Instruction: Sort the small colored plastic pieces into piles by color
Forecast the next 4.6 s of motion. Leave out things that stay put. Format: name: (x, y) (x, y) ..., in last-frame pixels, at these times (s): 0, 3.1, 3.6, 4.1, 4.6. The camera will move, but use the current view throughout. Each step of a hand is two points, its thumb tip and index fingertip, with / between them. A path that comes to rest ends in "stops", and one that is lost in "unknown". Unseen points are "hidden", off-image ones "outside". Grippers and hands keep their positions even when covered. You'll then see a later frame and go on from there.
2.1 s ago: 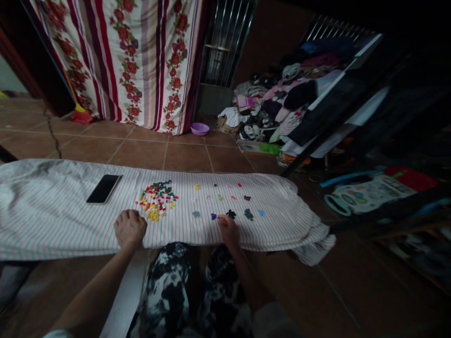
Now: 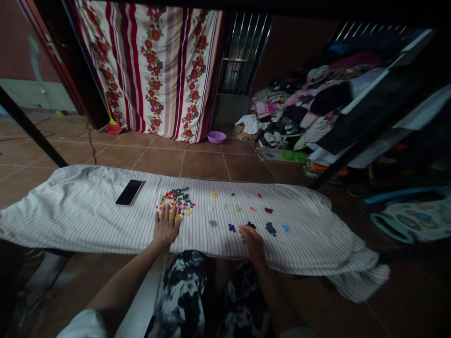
pile of mixed colored plastic pieces: (175, 203) hidden (172, 208) stops

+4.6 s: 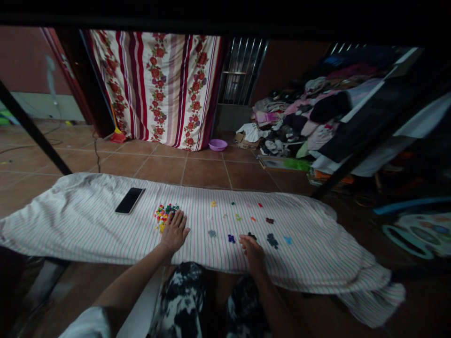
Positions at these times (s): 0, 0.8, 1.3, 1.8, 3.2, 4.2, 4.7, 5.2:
small red plastic piece: hidden hidden hidden hidden hidden (180, 220) (198, 213) (251, 207)
left hand: (189, 229)/(187, 218) (171, 230)/(168, 217) (166, 227)/(166, 216) unknown
right hand: (243, 240)/(239, 239) (245, 239)/(242, 238) (241, 246)/(239, 247) (195, 235)/(193, 234) (181, 222)/(178, 221) (181, 221)/(180, 220) (199, 218)/(197, 213) (254, 210)/(250, 206)

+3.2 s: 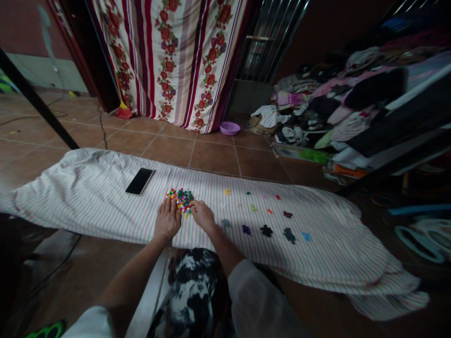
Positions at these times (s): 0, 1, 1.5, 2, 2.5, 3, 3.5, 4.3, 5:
small red plastic piece: hidden (192, 206) (212, 200) (270, 199) (286, 200) (280, 197) (280, 198) hidden hidden
right hand: (193, 208)/(190, 207) (194, 207)/(193, 206) (213, 206)/(211, 201) (272, 202)/(268, 198) (288, 204)/(283, 199) (282, 202)/(276, 196) (283, 198)/(279, 193) (196, 210)/(190, 209) (192, 210)/(185, 206)

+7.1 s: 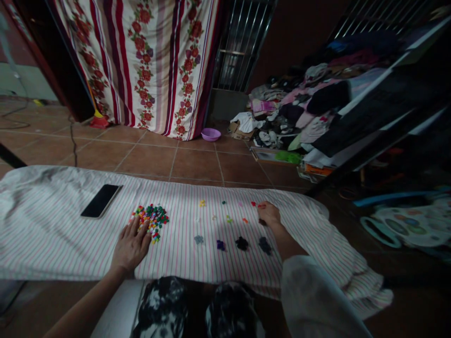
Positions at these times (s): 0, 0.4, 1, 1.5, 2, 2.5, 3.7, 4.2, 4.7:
small red plastic piece: hidden hidden hidden hidden hidden (158, 230) (250, 210) (256, 205) (256, 205)
right hand: (262, 210)/(257, 207) (259, 206)/(255, 205) (247, 201)/(244, 198) (172, 230)/(165, 232) (158, 234)/(152, 233) (162, 233)/(158, 231) (253, 212)/(249, 209) (260, 208)/(258, 206) (259, 207)/(255, 207)

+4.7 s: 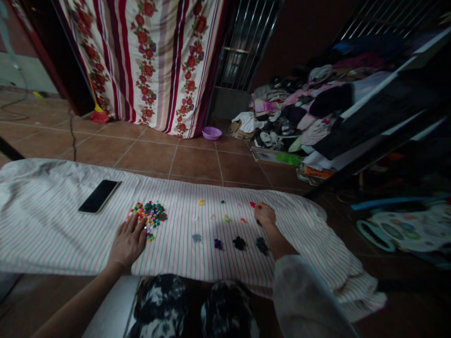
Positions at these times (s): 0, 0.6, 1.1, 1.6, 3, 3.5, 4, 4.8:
small red plastic piece: hidden hidden hidden (163, 219) (169, 220) (231, 206) (256, 206) (254, 205)
right hand: (258, 207)/(254, 207) (246, 210)/(242, 207) (177, 225)/(172, 224) (166, 223)/(162, 219) (169, 223)/(167, 220) (231, 210)/(228, 205) (260, 211)/(256, 207) (259, 209)/(255, 207)

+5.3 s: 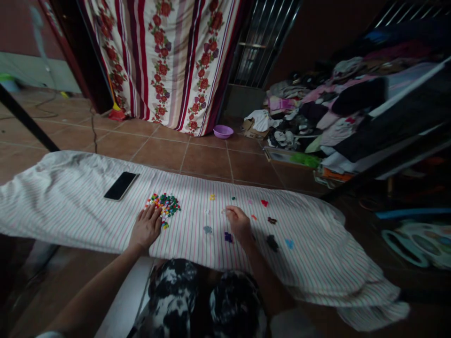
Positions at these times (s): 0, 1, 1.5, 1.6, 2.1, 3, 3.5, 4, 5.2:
small red plastic piece: hidden hidden hidden hidden (173, 206) (183, 207) (216, 203) (267, 207) (267, 204)
left hand: (160, 219)/(162, 209) (161, 220)/(162, 205) (162, 219)/(160, 207) (162, 219)/(160, 207) (162, 219)/(160, 207) (162, 220)/(162, 209) (160, 223)/(163, 220) stops
right hand: (230, 212)/(226, 209) (178, 208)/(172, 204) (176, 209)/(173, 207) (176, 210)/(172, 209) (174, 210)/(173, 209) (186, 209)/(182, 208) (218, 206)/(214, 203) (271, 210)/(268, 207) (274, 208)/(271, 205)

